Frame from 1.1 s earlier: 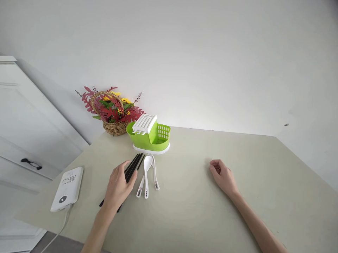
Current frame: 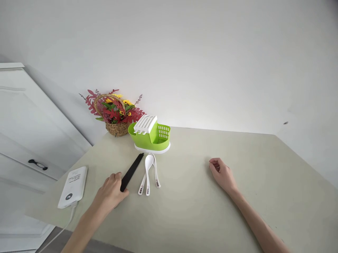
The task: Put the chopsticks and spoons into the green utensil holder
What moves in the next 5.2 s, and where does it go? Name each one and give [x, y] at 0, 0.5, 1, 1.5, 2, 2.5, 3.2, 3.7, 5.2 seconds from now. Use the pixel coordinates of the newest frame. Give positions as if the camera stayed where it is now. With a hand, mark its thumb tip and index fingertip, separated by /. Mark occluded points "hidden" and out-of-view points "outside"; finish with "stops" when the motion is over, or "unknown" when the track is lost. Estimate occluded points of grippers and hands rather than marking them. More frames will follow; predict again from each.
bunch of black chopsticks: [128, 176] [127, 172] [123, 180] [123, 180] [129, 174] [129, 171] [122, 169] [170, 175] [198, 178]
left hand: [123, 189]/[123, 179] [121, 184]/[122, 179] [117, 182]/[114, 177] [97, 182]/[90, 187] [133, 180]/[124, 170] [128, 179]/[125, 174] [114, 185]/[119, 173] [161, 191]/[168, 177] [196, 191]/[194, 185]

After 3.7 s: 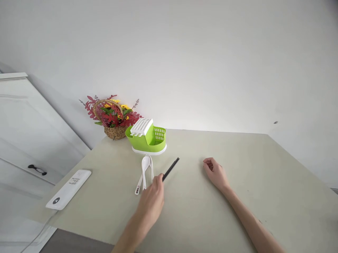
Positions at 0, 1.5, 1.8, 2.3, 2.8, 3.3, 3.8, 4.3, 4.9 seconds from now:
bunch of black chopsticks: [166, 175] [192, 177] [188, 191] stops
three white spoons: [145, 174] [145, 174] [145, 174] [145, 169] [146, 168] [145, 166] [196, 176] [210, 180] [214, 185]
left hand: [156, 190]/[163, 177] [190, 191]/[189, 184] [174, 176]/[168, 169] [148, 174]/[136, 169] [147, 171]/[141, 175] [146, 172]/[142, 178] [193, 185]/[191, 189] [207, 189]/[205, 191] [213, 196]/[209, 196]
right hand: [205, 165]/[204, 164] [205, 163]/[203, 163] [204, 163]/[203, 163] [204, 163]/[203, 163] [204, 163]/[203, 163] [204, 163]/[204, 163] [211, 158]/[210, 158] [219, 156]/[219, 156] [217, 157]/[217, 157]

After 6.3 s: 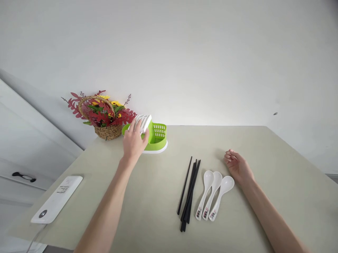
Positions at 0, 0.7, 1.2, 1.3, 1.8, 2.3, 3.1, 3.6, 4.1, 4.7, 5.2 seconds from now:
green utensil holder: [147, 136] [195, 134] [209, 136] stops
left hand: [148, 130]/[143, 121] [211, 131]/[202, 119] [226, 138]/[220, 124] [227, 141]/[223, 124] [180, 155]/[181, 155] [185, 168]/[181, 172] [193, 183]/[184, 181] [193, 184]/[183, 183] [193, 185]/[183, 184] [193, 188]/[182, 185] [192, 188]/[184, 185]
right hand: [229, 152]/[232, 152] [230, 151]/[232, 151] [234, 151]/[238, 151] [236, 152]/[241, 153] [238, 153]/[244, 155] [236, 152]/[242, 154] [234, 151]/[240, 153] stops

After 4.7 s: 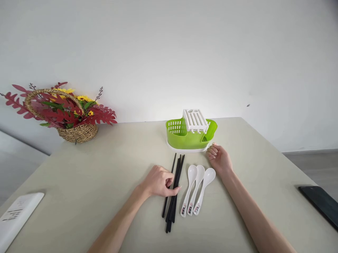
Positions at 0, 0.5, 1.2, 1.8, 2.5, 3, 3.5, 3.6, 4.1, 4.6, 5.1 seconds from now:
pair of black chopsticks: hidden hidden hidden [168, 195] [168, 195] [168, 186] [155, 164] [150, 160] [140, 165] [140, 172] [139, 177]
left hand: [177, 187]/[166, 186] [177, 188]/[168, 187] [175, 185]/[166, 187] [171, 181]/[169, 182] [171, 172]/[169, 176] [170, 172]/[171, 169] [155, 165]/[157, 159] [151, 161]/[153, 157] [146, 159]/[148, 159] [146, 167]/[150, 165] [145, 170]/[150, 169]
right hand: [213, 146]/[217, 146] [212, 146]/[217, 146] [212, 145]/[217, 146] [212, 146]/[216, 146] [212, 146]/[216, 146] [212, 146]/[216, 146] [211, 146]/[216, 147] [212, 146]/[216, 146] [212, 147]/[217, 147] [219, 148]/[225, 147] [221, 144]/[222, 145]

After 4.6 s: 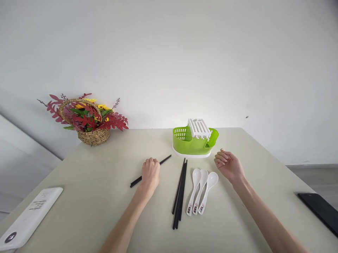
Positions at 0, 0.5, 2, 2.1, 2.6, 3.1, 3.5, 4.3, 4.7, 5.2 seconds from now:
pair of black chopsticks: [151, 171] [150, 174] [172, 175] [173, 175] [175, 174] [177, 156] [189, 111] [183, 126] stops
left hand: [155, 168]/[158, 167] [155, 171]/[158, 170] [173, 183]/[175, 183] [173, 183]/[175, 182] [175, 187]/[176, 185] [167, 176]/[168, 169] [152, 155]/[149, 162] [142, 150]/[136, 161] stops
right hand: [222, 152]/[227, 152] [222, 147]/[223, 148] [173, 162]/[179, 169] [173, 161]/[180, 167] [176, 162]/[185, 170] [182, 143]/[190, 149] [192, 96]/[200, 103] [180, 114]/[187, 117] [183, 108]/[186, 107] [185, 162]/[188, 168]

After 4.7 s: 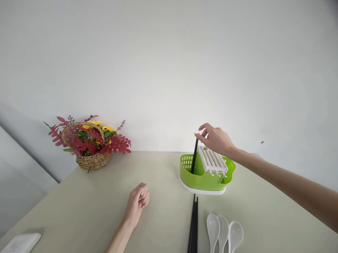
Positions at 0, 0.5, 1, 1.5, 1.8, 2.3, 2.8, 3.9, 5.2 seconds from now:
pair of black chopsticks: hidden hidden hidden hidden [197, 250] [196, 248] [201, 244] [182, 217] [201, 146]
left hand: [146, 183]/[139, 197] [148, 184]/[140, 198] [150, 190]/[142, 200] [151, 191]/[142, 201] [152, 191]/[143, 201] [152, 191]/[143, 202] [154, 193]/[146, 204] [179, 226]/[190, 234] [165, 200]/[171, 198]
right hand: [196, 135]/[199, 133] [201, 209]/[207, 218] [205, 221]/[206, 229] [201, 224]/[204, 231] [200, 224]/[203, 231] [199, 227]/[205, 232] [201, 222]/[209, 229] [190, 197]/[197, 194] [210, 124]/[218, 132]

